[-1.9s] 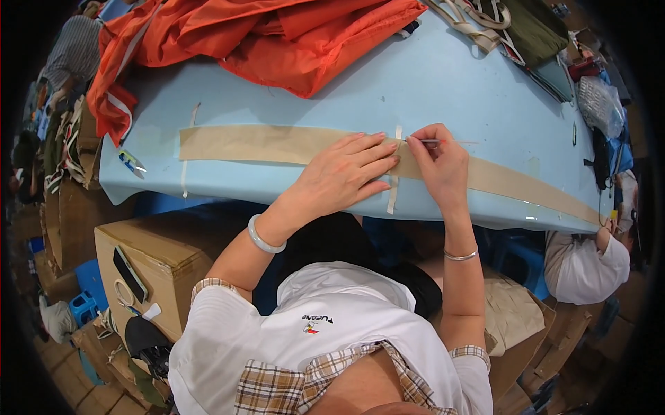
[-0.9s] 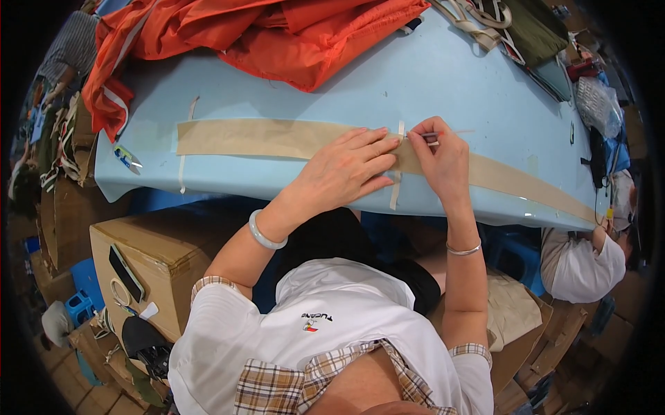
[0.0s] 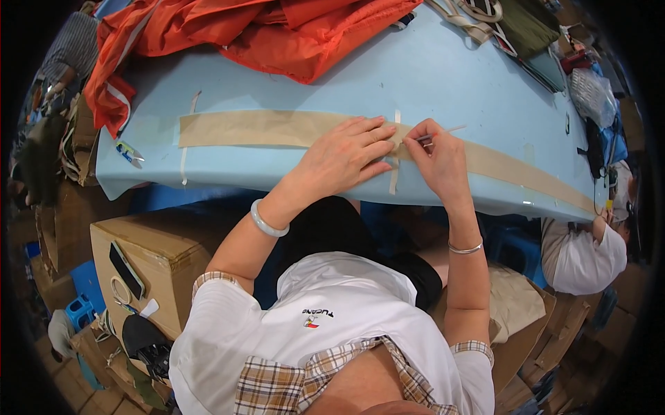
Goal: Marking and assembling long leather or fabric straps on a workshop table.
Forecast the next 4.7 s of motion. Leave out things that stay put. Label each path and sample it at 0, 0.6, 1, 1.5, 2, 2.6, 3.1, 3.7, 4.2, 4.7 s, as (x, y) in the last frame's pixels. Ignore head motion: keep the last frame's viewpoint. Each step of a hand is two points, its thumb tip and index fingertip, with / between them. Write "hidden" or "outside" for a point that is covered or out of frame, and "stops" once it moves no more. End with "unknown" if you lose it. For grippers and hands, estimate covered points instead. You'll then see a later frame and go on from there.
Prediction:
thin silver marking pen: (428, 137) (429, 149) (428, 126) (428, 128) (425, 139) (426, 146) (544, 176) (566, 187) stops
right hand: (407, 138)/(415, 138) (410, 148)/(416, 148) (408, 125)/(414, 126) (407, 127)/(413, 128) (406, 140)/(414, 140) (407, 149)/(413, 150) (530, 162)/(530, 163) (560, 178)/(559, 179) stops

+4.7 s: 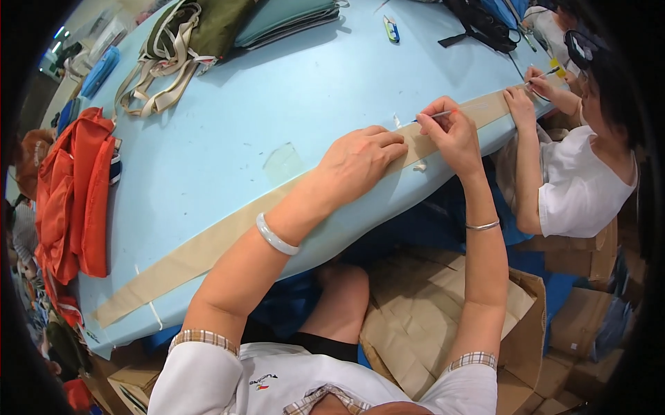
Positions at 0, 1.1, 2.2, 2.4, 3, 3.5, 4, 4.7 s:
long beige webbing strap: (279, 198) (279, 198) (279, 198) (279, 198) (279, 198) (279, 198) (279, 198) (260, 210)
thin silver marking pen: (439, 115) (431, 115) (445, 129) (447, 133) (452, 140) (447, 135) (446, 134) (457, 163)
right hand: (421, 114)/(425, 116) (413, 120)/(419, 121) (425, 138)/(432, 139) (427, 144)/(433, 144) (432, 147)/(438, 148) (425, 139)/(432, 140) (426, 144)/(433, 144) (439, 137)/(433, 134)

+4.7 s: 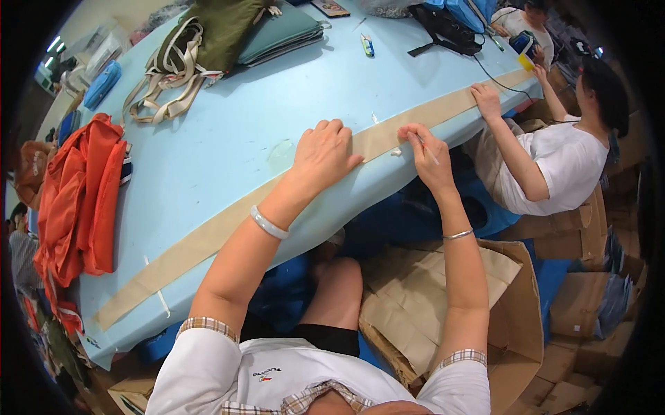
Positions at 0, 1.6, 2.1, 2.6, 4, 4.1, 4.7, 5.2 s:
long beige webbing strap: (266, 193) outside outside (552, 394) (478, 387) (463, 396) hidden hidden
thin silver marking pen: (428, 150) hidden hidden hidden hidden hidden (481, 357) (476, 343)
left hand: (353, 152)/(348, 137) (542, 281)/(573, 242) (509, 295)/(513, 288) (536, 280)/(550, 284) (488, 344)/(491, 340) (478, 351)/(481, 347) (439, 256)/(445, 245) (398, 243)/(403, 236)

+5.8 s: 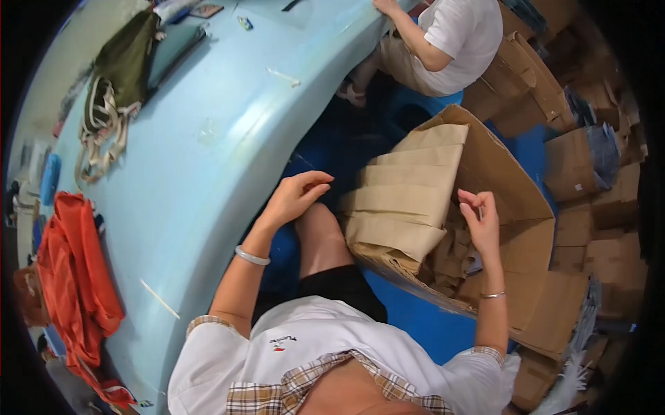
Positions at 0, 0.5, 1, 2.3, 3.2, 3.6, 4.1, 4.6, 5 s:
thin silver marking pen: (481, 218) (483, 222) (475, 233) (459, 227) stops
left hand: (325, 186)/(328, 178) (286, 226)/(289, 220) (297, 233)/(300, 226) (332, 249)/(338, 239) (330, 258)/(333, 250) (322, 274)/(326, 264) (320, 279)/(325, 268) stops
right hand: (463, 203)/(473, 203) (467, 209)/(475, 208) (461, 212)/(470, 215) (448, 205)/(459, 206) stops

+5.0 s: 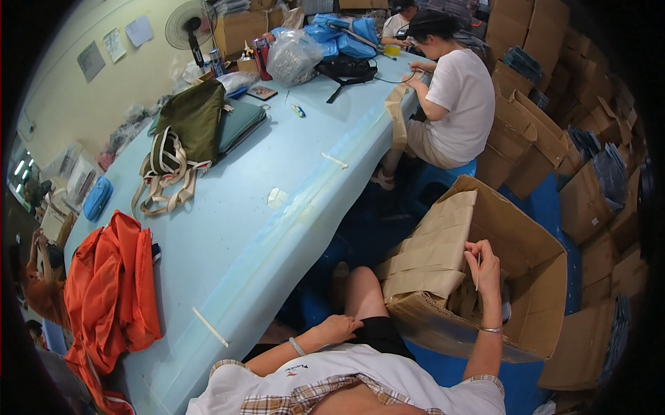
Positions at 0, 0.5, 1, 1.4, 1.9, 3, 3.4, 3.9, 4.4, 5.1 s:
left hand: (355, 337)/(362, 324) (356, 336)/(362, 325) (356, 335)/(362, 323) (356, 334)/(371, 315) stops

